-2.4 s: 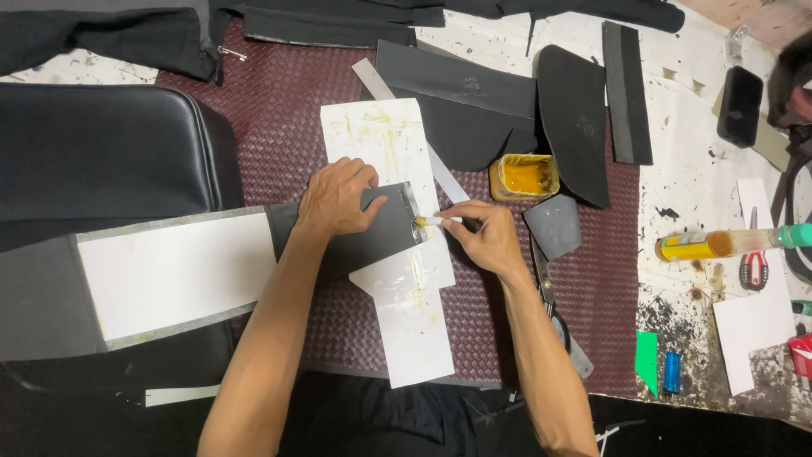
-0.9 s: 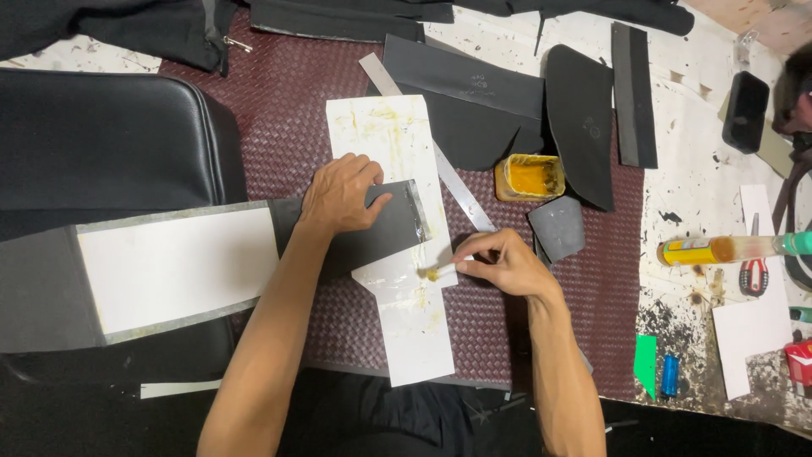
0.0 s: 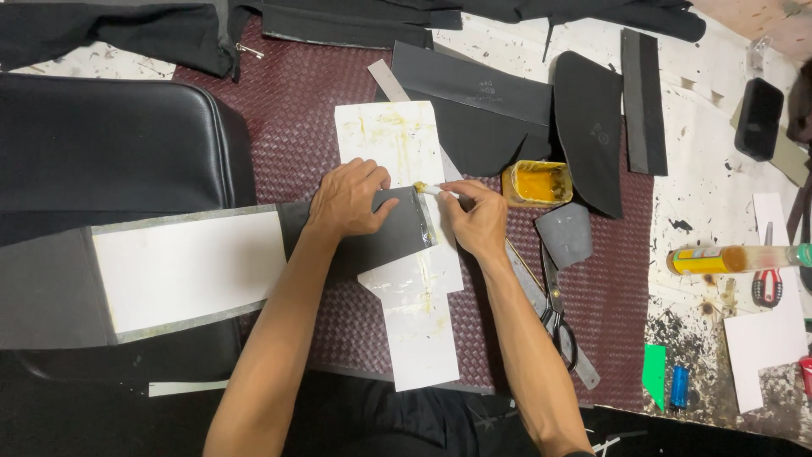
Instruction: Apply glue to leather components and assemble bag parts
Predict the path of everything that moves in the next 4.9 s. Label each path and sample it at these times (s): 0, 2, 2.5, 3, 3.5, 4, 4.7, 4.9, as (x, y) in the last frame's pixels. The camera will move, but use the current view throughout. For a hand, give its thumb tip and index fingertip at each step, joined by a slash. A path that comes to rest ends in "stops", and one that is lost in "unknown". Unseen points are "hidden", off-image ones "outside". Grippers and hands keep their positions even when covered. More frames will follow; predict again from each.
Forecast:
long dark leather strip with white panel: (190, 274) hidden (185, 192) (196, 207) (196, 204) (190, 205) (188, 200) (187, 197)
small white-handled glue brush: (436, 190) (482, 319) (484, 318) (557, 197) (549, 189) (574, 197) (448, 211) (445, 208)
right hand: (445, 194)/(441, 186) (485, 328)/(485, 317) (488, 326)/(488, 315) (561, 204)/(564, 196) (559, 196)/(558, 186) (587, 207)/(588, 199) (455, 217)/(453, 207) (453, 214)/(450, 206)

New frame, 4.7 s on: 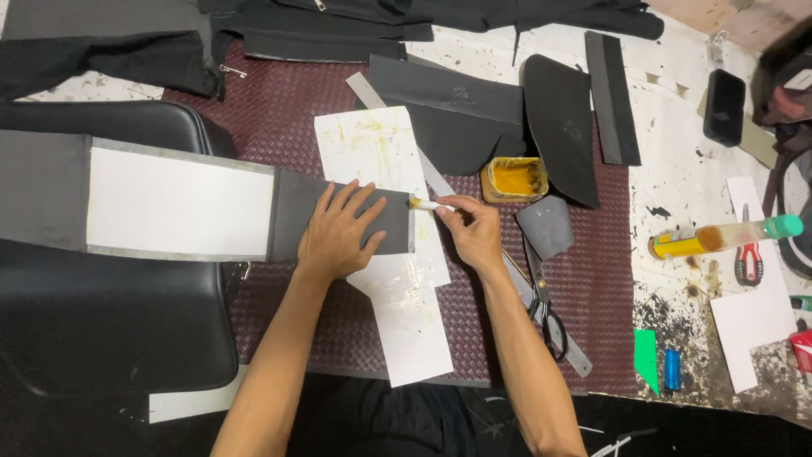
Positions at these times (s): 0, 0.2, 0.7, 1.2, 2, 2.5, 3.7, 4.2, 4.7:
small white-handled glue brush: (431, 206) (429, 203) (428, 210) (430, 210) (524, 178) (538, 210) (426, 200) (427, 204) (426, 213)
right hand: (438, 211)/(436, 201) (437, 209)/(433, 200) (434, 214)/(430, 206) (437, 215)/(434, 206) (534, 181)/(531, 173) (551, 221)/(551, 212) (434, 205)/(429, 198) (435, 209)/(428, 202) (434, 217)/(427, 212)

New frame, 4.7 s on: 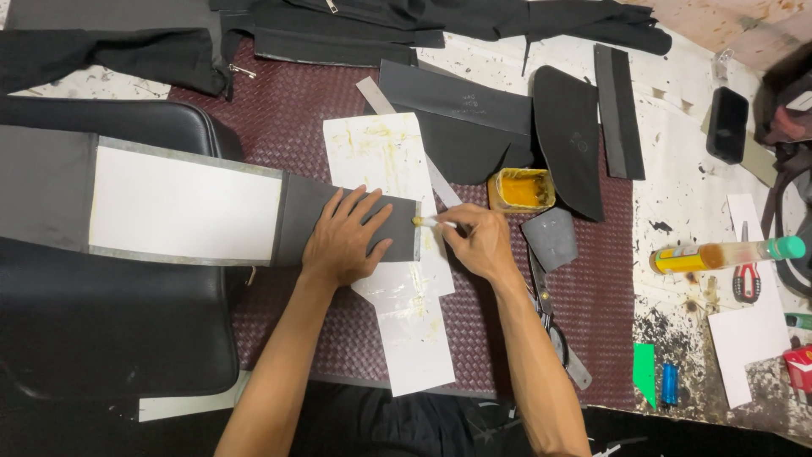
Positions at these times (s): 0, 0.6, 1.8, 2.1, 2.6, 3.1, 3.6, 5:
small white-handled glue brush: (434, 222) (525, 189) (435, 256) (434, 226) (439, 247) (433, 272) (434, 247) (543, 220)
right hand: (441, 226)/(435, 221) (533, 194)/(530, 188) (442, 261)/(436, 255) (444, 234)/(436, 227) (450, 251)/(443, 244) (448, 273)/(438, 268) (441, 251)/(435, 243) (556, 231)/(555, 225)

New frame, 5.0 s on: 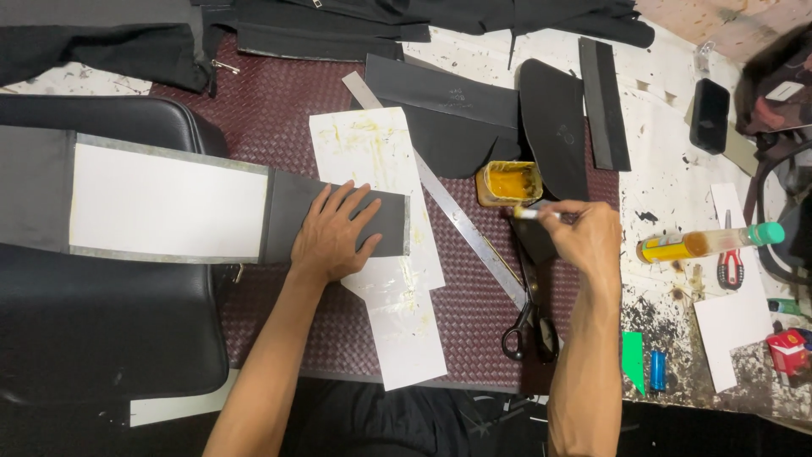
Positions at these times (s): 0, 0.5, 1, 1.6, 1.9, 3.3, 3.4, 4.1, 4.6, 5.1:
small white-handled glue brush: (532, 213) (419, 212) (416, 220) (415, 214) (415, 219) (417, 251) (417, 246) (422, 199) (416, 210) (457, 257)
right hand: (545, 224)/(543, 217) (427, 217)/(421, 209) (426, 224)/(419, 217) (426, 217)/(417, 210) (425, 222)/(418, 216) (425, 254)/(417, 251) (425, 252)/(418, 249) (432, 206)/(430, 199) (423, 215)/(418, 209) (466, 259)/(464, 251)

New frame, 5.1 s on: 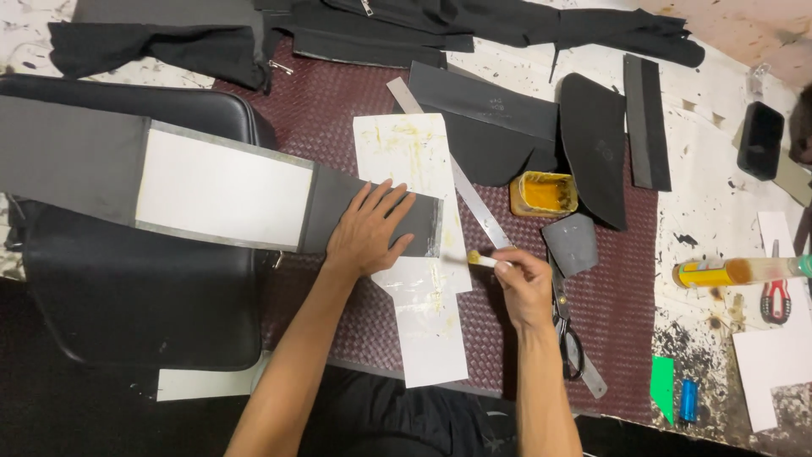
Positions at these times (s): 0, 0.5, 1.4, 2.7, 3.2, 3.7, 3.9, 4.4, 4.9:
long dark leather strip with white panel: (225, 187) (230, 185) (226, 185) outside (603, 40) (590, 51) stops
small white-handled glue brush: (487, 261) (511, 279) (509, 282) (498, 278) (494, 277) (493, 273) (500, 268) (503, 269) (552, 274)
left hand: (413, 237)/(414, 199) (314, 270)/(304, 257) (260, 264)/(247, 245) outside (684, 51)/(615, 47) (360, 273)/(360, 264) (346, 297)/(342, 292) (343, 303)/(344, 300) (342, 303)/(346, 304)
right hand: (497, 264)/(494, 256) (517, 287)/(519, 281) (516, 289)/(518, 281) (509, 282)/(506, 279) (507, 278)/(501, 279) (511, 278)/(500, 274) (510, 279)/(506, 268) (513, 284)/(507, 280) (553, 291)/(555, 290)

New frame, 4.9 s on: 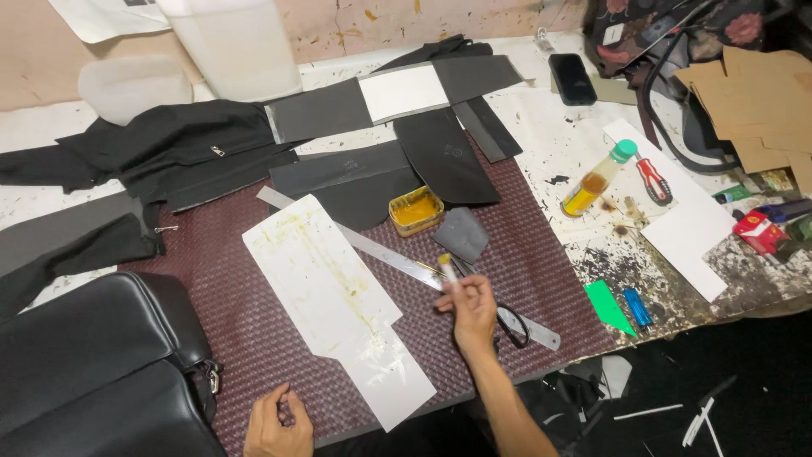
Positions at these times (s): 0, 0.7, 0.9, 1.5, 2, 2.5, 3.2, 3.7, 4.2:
small white-handled glue brush: (449, 272) (466, 225) (469, 227) (473, 225) (474, 226) (480, 227) (528, 211) (496, 244) (539, 203)
small tub of yellow glue: (415, 211) (415, 211) (415, 211) (421, 214) (421, 222) (408, 247) (404, 265) stops
small gray leather scrap: (462, 235) (455, 236) (456, 236) (458, 234) (458, 235) (462, 235) (462, 228) (451, 261) (478, 228)
left hand: (284, 391)/(289, 390) (359, 313)/(324, 284) (398, 254)/(344, 210) (426, 233)/(380, 193) (429, 248)/(398, 219) (419, 276)/(387, 248) (408, 300)/(371, 258) (443, 271)/(451, 283) (404, 304)/(413, 314)
right hand: (456, 285)/(460, 283) (449, 259)/(457, 231) (451, 258)/(460, 231) (447, 259)/(465, 226) (449, 258)/(467, 227) (456, 253)/(470, 228) (488, 242)/(532, 208) (460, 273)/(502, 238) (499, 227)/(544, 193)

